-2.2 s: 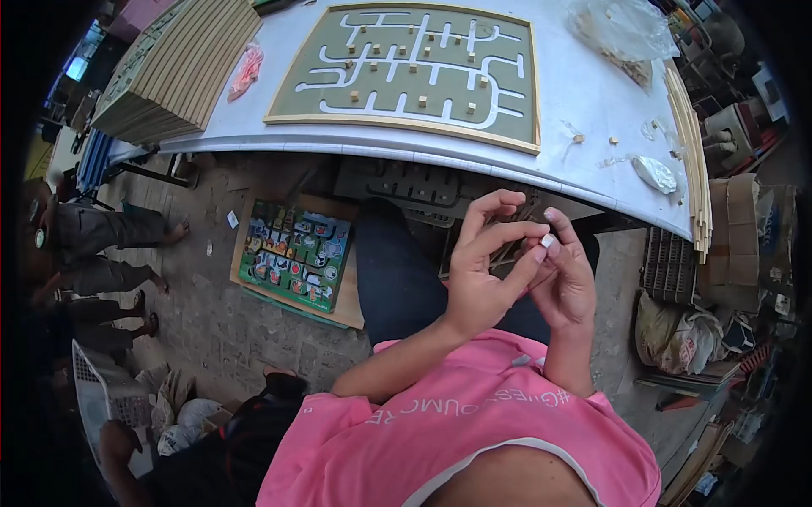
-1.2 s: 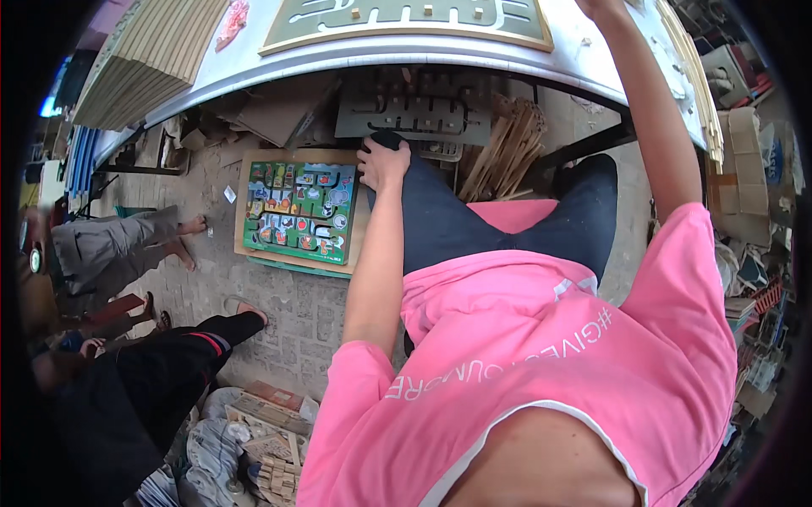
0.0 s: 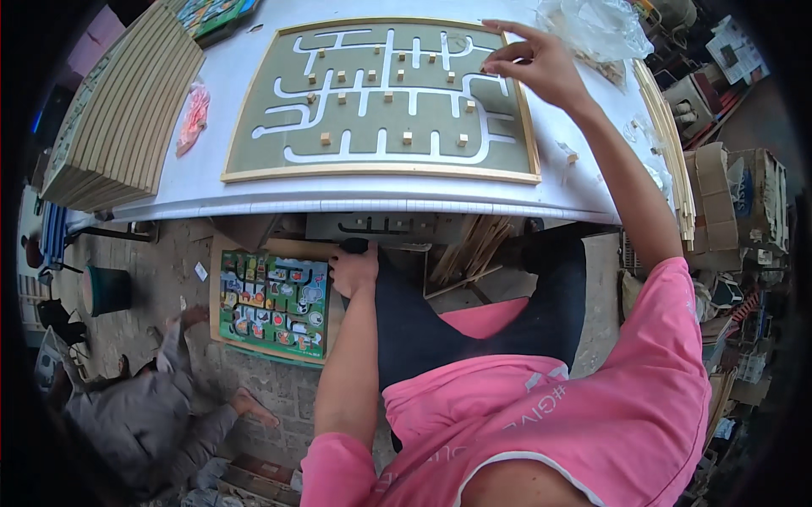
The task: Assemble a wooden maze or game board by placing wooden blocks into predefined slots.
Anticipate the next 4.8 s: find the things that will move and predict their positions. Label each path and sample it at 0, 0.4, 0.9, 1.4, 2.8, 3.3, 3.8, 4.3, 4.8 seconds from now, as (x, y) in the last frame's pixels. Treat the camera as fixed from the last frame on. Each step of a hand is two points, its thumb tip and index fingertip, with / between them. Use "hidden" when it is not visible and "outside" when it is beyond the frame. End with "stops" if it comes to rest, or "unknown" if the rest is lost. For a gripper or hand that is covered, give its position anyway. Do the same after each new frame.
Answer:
small wooden cube: (483, 72) (480, 83) stops
right hand: (491, 66)/(483, 26) (488, 80)/(475, 42) (491, 85)/(477, 47) (490, 85)/(474, 49) (488, 80)/(470, 52) stops

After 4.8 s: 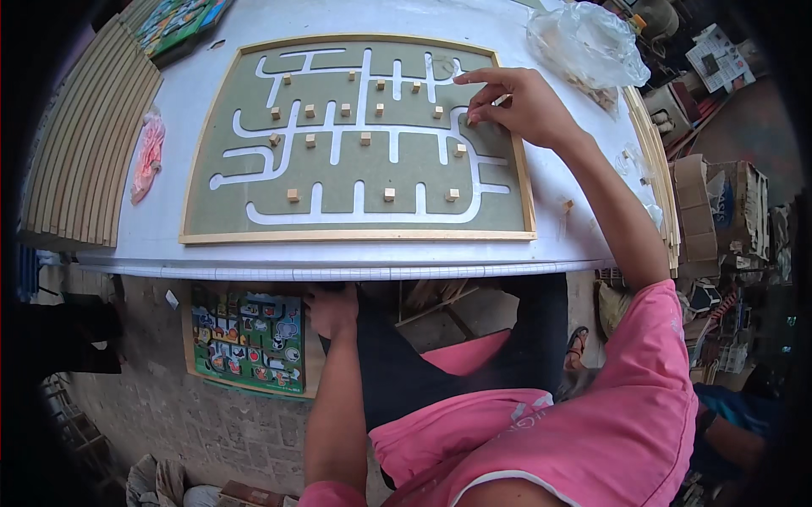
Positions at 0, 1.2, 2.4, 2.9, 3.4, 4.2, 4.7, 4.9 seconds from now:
left hand: (352, 279)/(311, 288) (346, 271)/(304, 278) (340, 277)/(296, 283) (425, 313)/(415, 296) (575, 368)/(587, 355) (526, 345)/(535, 344) (391, 306)/(388, 327) (338, 304)/(318, 295)
right hand: (482, 113)/(456, 84) (560, 282)/(564, 272) (540, 274)/(545, 272) (512, 299)/(503, 294) (643, 352)/(574, 369) (689, 336)/(662, 297) (668, 246)/(670, 228) (634, 213)/(637, 191)

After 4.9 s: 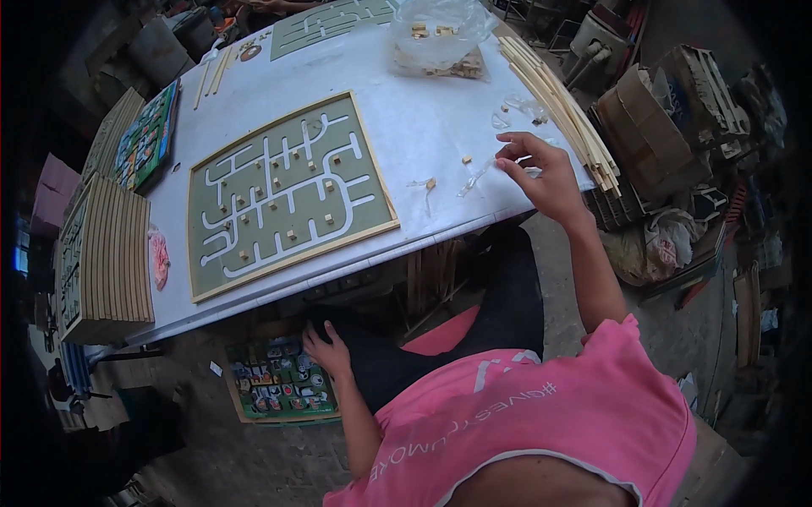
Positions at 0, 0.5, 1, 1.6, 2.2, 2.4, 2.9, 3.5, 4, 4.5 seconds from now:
small wooden cube: (466, 160) (481, 154) (477, 280) (452, 279) (442, 275) (441, 273) (438, 274) (469, 259) (466, 259) (485, 268)
left hand: (326, 324)/(311, 322) (329, 325)/(322, 321) (465, 298)/(452, 254) (449, 284)/(407, 231) (440, 280)/(396, 232) (438, 278)/(394, 229) (433, 278)/(390, 232) (462, 267)/(408, 212) (466, 266)/(436, 216) (481, 279)/(471, 262)
right hand: (504, 159)/(501, 138) (488, 156)/(486, 132) (490, 272)/(486, 234) (500, 172)/(500, 145) (503, 167)/(496, 148) (503, 165)/(495, 145) (504, 168)/(499, 158) (525, 286)/(483, 245) (525, 278)/(521, 223) (560, 300)/(505, 252)

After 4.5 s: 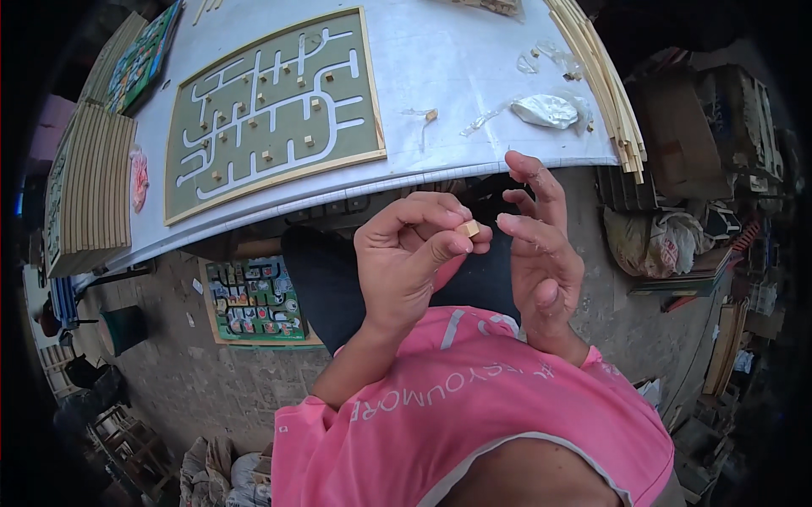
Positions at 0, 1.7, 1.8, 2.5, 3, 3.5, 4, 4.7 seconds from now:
small wooden cube: (469, 228) (468, 240) (466, 241) (460, 240) (458, 233) (439, 245) (418, 266) hidden
left hand: (463, 242)/(454, 218) (457, 248)/(454, 233) (457, 248)/(454, 233) (451, 244)/(453, 228) (450, 244)/(445, 217) (439, 258)/(418, 235) (416, 284)/(395, 256) (375, 249)/(365, 234)
right hand: (552, 295)/(499, 215) (577, 288)/(480, 226) (576, 295)/(477, 233) (589, 290)/(468, 241) (501, 226)/(492, 188) (449, 239)/(431, 203) (421, 260)/(419, 205) (544, 128)/(543, 82)

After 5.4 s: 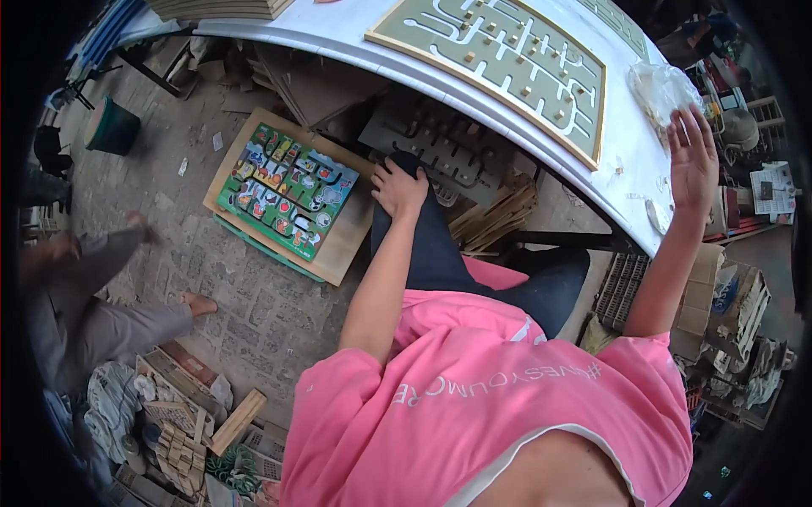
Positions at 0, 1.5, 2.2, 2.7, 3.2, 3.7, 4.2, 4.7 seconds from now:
right hand: (692, 124)/(687, 105) outside outside stops

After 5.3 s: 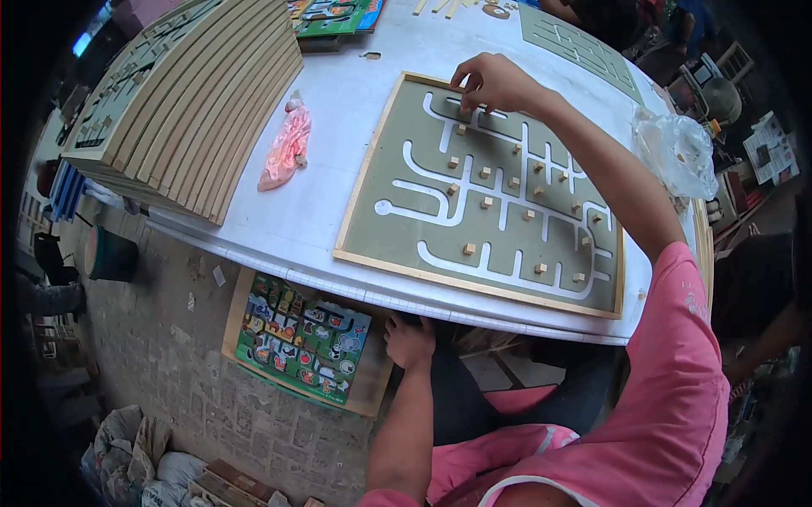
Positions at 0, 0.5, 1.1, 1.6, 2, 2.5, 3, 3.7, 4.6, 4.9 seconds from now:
flat rectangular wooden block: hidden hidden hidden hidden hidden hidden hidden (654, 148) (683, 264) (661, 275)
left hand: (423, 315)/(391, 312) (423, 316)/(391, 313) (420, 316)/(389, 313) (411, 309)/(383, 308) (400, 305)/(374, 302) (402, 309)/(372, 312) (411, 321)/(387, 306) (408, 318)/(388, 305) (398, 313)/(372, 306) (438, 346)/(430, 332)
right hand: (466, 101)/(457, 90) (466, 101)/(458, 89) (533, 82)/(528, 67) (715, 286)/(716, 272) (703, 305)/(702, 295) (695, 146)/(697, 135) (643, 131)/(647, 123) (648, 153)/(652, 140) (685, 273)/(689, 249) (668, 276)/(668, 258)

